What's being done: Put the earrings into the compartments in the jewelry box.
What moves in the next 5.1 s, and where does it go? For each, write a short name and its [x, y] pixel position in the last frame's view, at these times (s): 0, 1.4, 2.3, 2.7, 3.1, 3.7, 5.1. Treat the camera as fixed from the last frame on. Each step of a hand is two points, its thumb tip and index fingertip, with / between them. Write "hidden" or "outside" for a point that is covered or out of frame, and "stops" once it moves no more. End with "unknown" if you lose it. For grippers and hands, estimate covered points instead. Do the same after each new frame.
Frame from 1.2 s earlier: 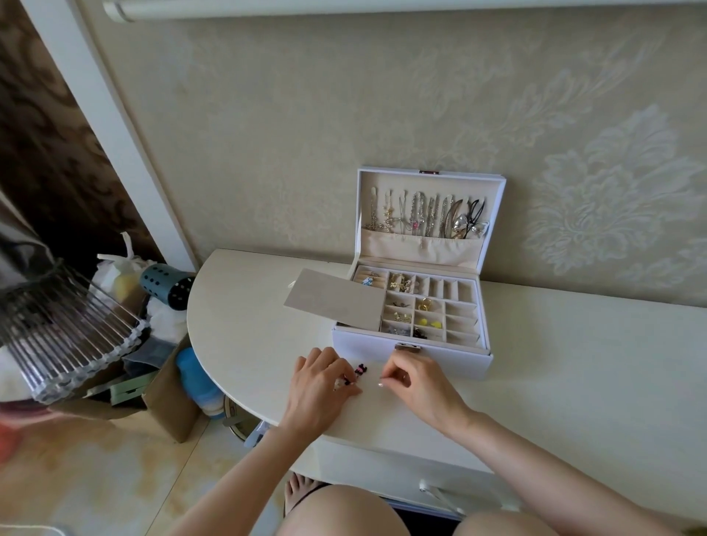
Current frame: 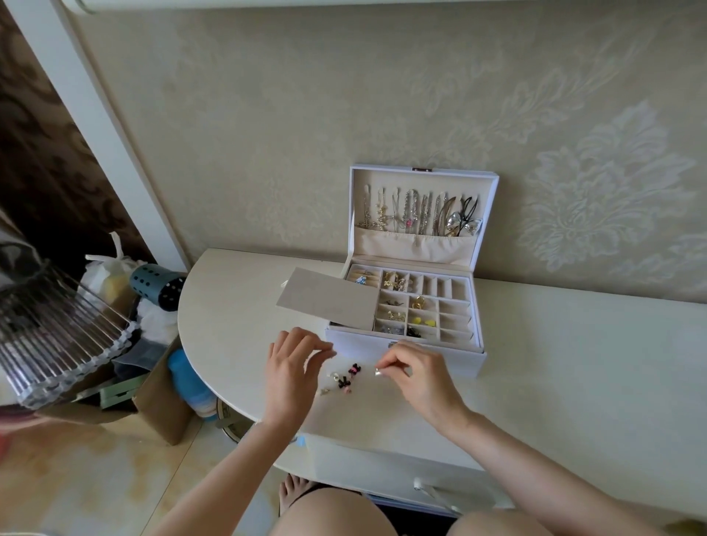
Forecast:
dark red bow earring: [344, 382] [344, 382] [344, 382] [344, 382] [344, 382] [363, 390] hidden
dark red bow earring: [355, 369] [355, 369] [355, 369] [355, 369] [355, 369] [387, 387] hidden
small gold pearl earring: [335, 376] [332, 377] [463, 321] hidden hidden hidden hidden
small gold pearl earring: [325, 391] [325, 391] [429, 320] [416, 304] hidden hidden hidden
left hand: [329, 346]/[326, 350] [328, 365]/[317, 365] [427, 323]/[422, 319] [416, 308]/[411, 301] [356, 392]/[338, 371] [367, 384]/[355, 378] [340, 323]/[326, 312]
right hand: [381, 371]/[380, 371] [337, 369]/[333, 366] [464, 322]/[472, 328] [459, 313]/[459, 313] [368, 375]/[352, 359] [379, 384]/[386, 376] [474, 333]/[471, 325]

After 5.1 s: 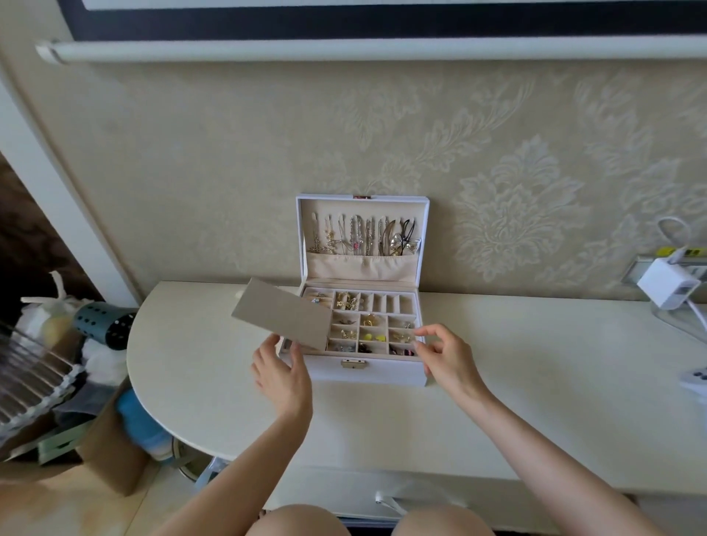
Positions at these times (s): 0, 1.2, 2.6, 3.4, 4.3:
white jewelry box: [359, 318] [359, 318] [356, 327] [360, 327] [548, 316]
left hand: [294, 346]/[280, 336] [313, 243]/[298, 233] [290, 341]/[285, 325] [295, 340]/[296, 325] [520, 341]/[505, 319]
right hand: [418, 343]/[415, 337] [426, 265]/[422, 256] [426, 352]/[424, 357] [430, 343]/[428, 337] [631, 331]/[631, 326]

